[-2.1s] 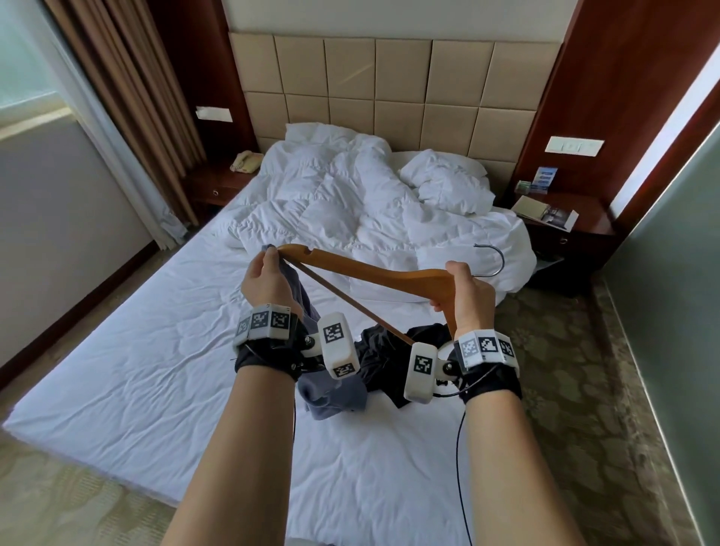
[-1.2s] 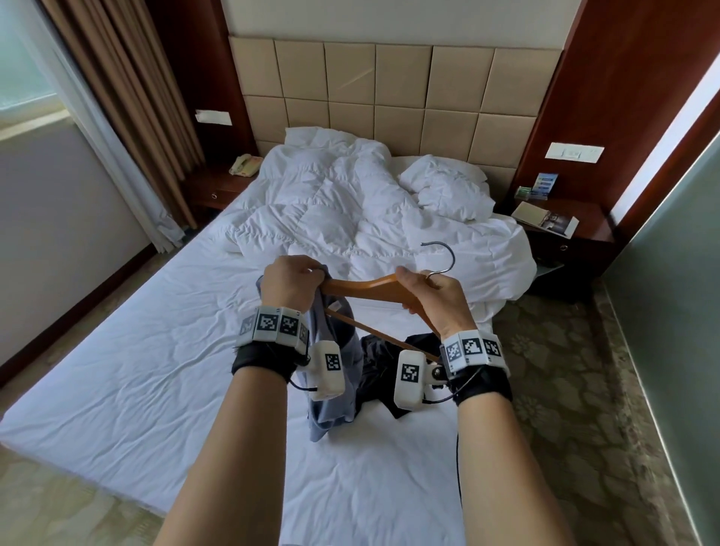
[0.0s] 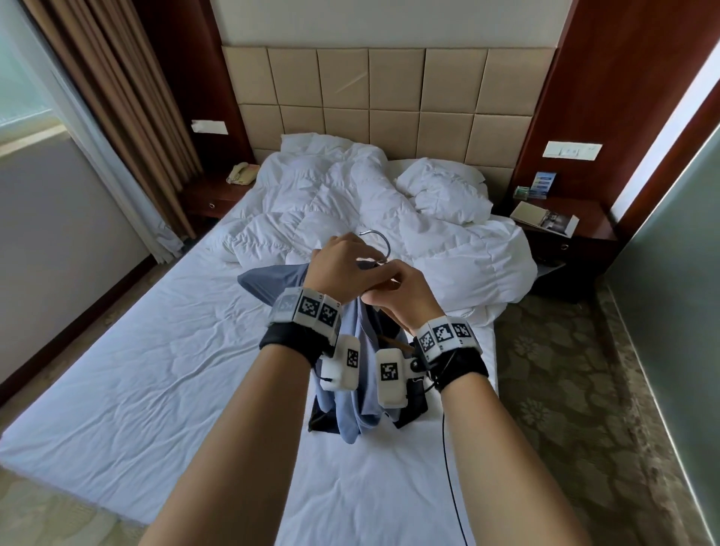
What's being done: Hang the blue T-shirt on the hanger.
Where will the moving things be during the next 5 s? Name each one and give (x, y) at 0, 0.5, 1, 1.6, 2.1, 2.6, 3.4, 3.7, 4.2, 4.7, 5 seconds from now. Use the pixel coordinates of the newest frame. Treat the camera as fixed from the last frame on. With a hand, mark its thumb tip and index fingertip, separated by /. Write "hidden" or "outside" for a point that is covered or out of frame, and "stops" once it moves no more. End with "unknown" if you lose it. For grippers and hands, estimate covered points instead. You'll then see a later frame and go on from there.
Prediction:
blue T-shirt: (343, 355) (348, 318) (335, 282) (323, 260) (308, 237) (271, 232) (237, 225) (241, 237) (245, 258) stops
wooden hanger: (371, 281) (364, 210) (362, 154) (333, 105) (282, 89) (222, 64) (194, 82) (225, 92) (239, 109) (261, 101) (276, 117)
left hand: (399, 265)/(387, 262) (393, 193)/(357, 215) (391, 131)/(346, 144) (356, 78)/(329, 97) (290, 50)/(275, 71) (215, 19)/(213, 52) (199, 46)/(165, 79) (204, 44)/(194, 81) (232, 67)/(214, 106) (204, 97)/(201, 141) (189, 140)/(198, 168)
right hand: (368, 301)/(374, 283) (360, 226)/(363, 199) (374, 162)/(363, 151) (371, 125)/(371, 125) (401, 143)/(409, 140) (404, 140)/(415, 143) (325, 102)/(335, 134) (273, 78)/(288, 119) (269, 143)/(265, 130) (278, 128)/(293, 132) (291, 141)/(309, 143)

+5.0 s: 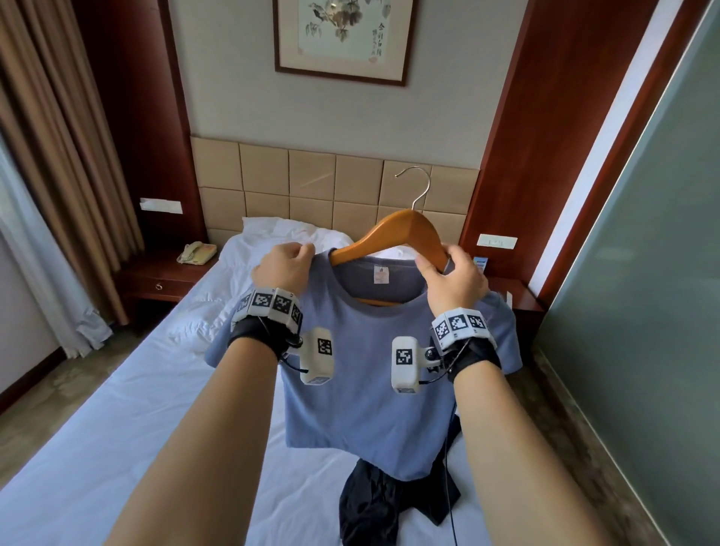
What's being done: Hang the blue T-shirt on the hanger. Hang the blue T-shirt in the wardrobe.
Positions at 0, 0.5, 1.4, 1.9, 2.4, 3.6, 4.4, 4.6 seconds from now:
blue T-shirt: (366, 360) (361, 393) (361, 418) (373, 423) (364, 415) (388, 426) outside outside
wooden hanger: (405, 231) (407, 276) (379, 298) (367, 315) (349, 305) (386, 323) (592, 403) outside
left hand: (310, 245)/(308, 269) (277, 297)/(269, 300) (303, 300)/(308, 298) (372, 305)/(353, 320) (351, 295)/(335, 305) (386, 314)/(370, 323) (544, 429)/(523, 403) (665, 473)/(644, 454)
right hand: (422, 252)/(434, 253) (423, 301)/(434, 300) (393, 322)/(409, 320) (385, 342)/(392, 327) (445, 329)/(433, 341) (437, 349)/(429, 356) (635, 460)/(642, 467) outside

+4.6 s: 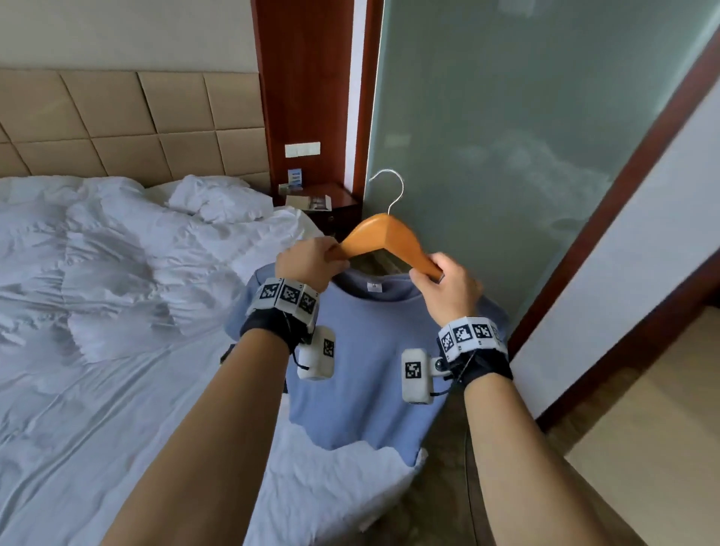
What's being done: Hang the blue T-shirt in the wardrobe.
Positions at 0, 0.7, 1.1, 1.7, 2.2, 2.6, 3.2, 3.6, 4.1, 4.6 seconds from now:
blue T-shirt: (366, 360) (679, 378) outside outside outside outside outside outside outside outside
wooden hanger: (384, 234) outside outside outside outside outside outside outside outside outside
left hand: (343, 263)/(335, 258) (689, 234)/(666, 231) outside outside outside outside outside outside outside outside
right hand: (413, 269)/(421, 277) outside outside outside outside outside outside outside outside outside

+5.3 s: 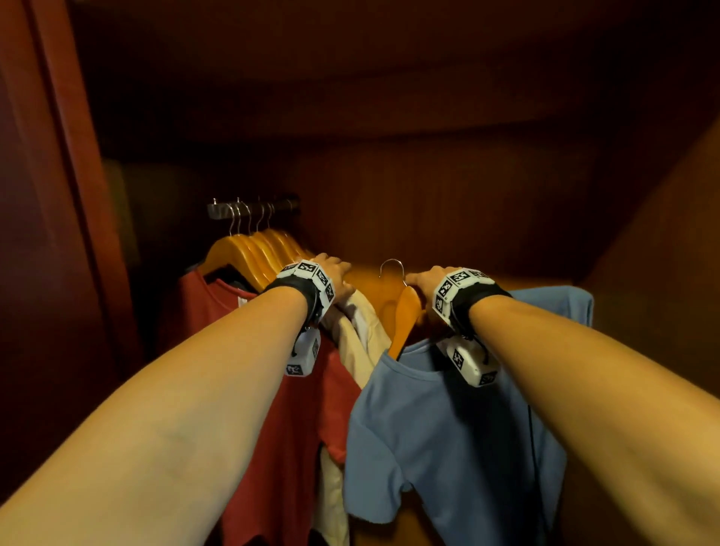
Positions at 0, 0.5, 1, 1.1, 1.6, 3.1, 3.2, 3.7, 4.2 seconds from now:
blue T-shirt: (461, 422) (461, 397) (442, 397) (436, 400) (398, 405) (349, 322) (350, 323) (332, 297) (317, 274)
wooden hanger: (407, 306) (405, 308) (377, 299) (371, 298) (346, 278) (292, 236) (293, 237) (304, 248) hidden
bunch of red, cream and white shirts on hangers: (304, 377) (309, 373) (288, 383) (290, 387) (294, 386) (287, 346) (287, 346) (289, 355) (295, 355)
left hand: (354, 286)/(346, 263) (338, 307)/(334, 293) (323, 317)/(319, 302) (321, 318)/(317, 304) (323, 319)/(318, 303) (273, 238)/(268, 218) (274, 237)/(269, 218) (277, 239)/(274, 210) (307, 270)/(311, 248)
right hand: (430, 318)/(404, 290) (420, 300)/(408, 289) (392, 295)/(381, 282) (385, 298)/(375, 283) (350, 293)/(351, 263) (289, 222)/(294, 225) (292, 232)/(293, 232) (321, 259)/(325, 248) (330, 266)/(316, 265)

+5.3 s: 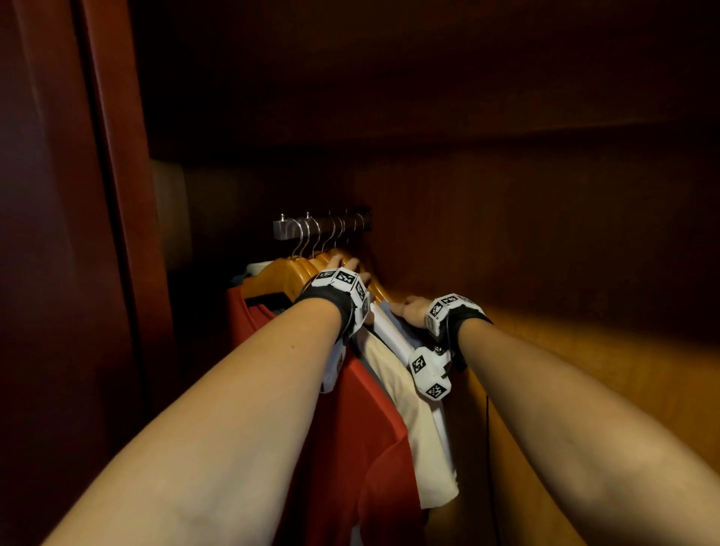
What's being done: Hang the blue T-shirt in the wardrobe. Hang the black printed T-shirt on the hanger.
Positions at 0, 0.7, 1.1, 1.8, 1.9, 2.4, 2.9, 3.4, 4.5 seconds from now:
wooden hanger: hidden (376, 256) (389, 241) (462, 236) (482, 236) outside hidden hidden hidden
bunch of red, cream and white shirts on hangers: (366, 417) (370, 414) (362, 449) (362, 449) (362, 449) (362, 449) (362, 449) hidden hidden
left hand: (366, 313)/(367, 292) (364, 309)/(360, 284) (383, 304)/(380, 292) (446, 227)/(429, 228) (473, 226)/(463, 230) (702, 304)/(673, 297) unknown
right hand: (386, 302)/(406, 303) (384, 283)/(396, 290) (405, 256)/(420, 268) (477, 262)/(521, 260) (501, 266)/(547, 277) outside unknown

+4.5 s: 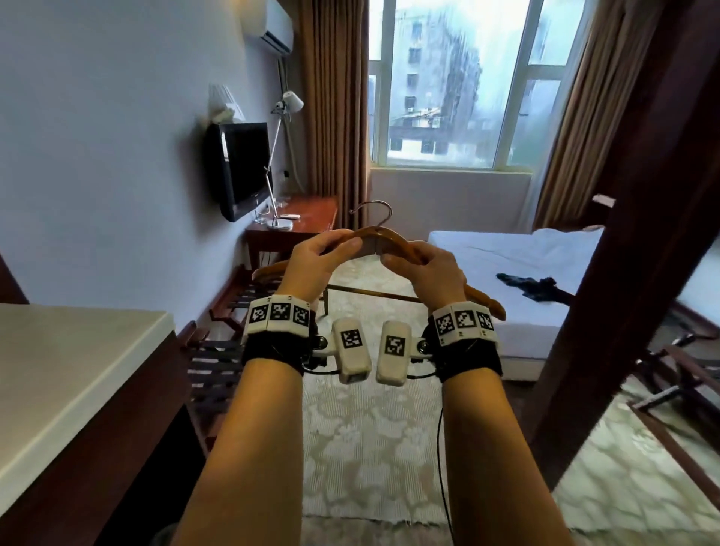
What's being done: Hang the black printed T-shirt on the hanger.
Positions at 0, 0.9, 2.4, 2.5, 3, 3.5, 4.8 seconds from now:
wooden hanger: (377, 242) (392, 170) (488, 175) (494, 177) (526, 198) (548, 232) (557, 279)
left hand: (358, 241)/(358, 234) (385, 171)/(386, 170) (484, 173)/(485, 173) (490, 175)/(491, 175) (523, 194)/(524, 198) (535, 225)/(534, 229) (536, 278)/(538, 281)
right hand: (381, 250)/(391, 257) (393, 175)/(396, 176) (484, 176)/(489, 179) (490, 181)/(494, 182) (521, 202)/(522, 200) (544, 234)/(546, 232) (553, 278)/(555, 281)

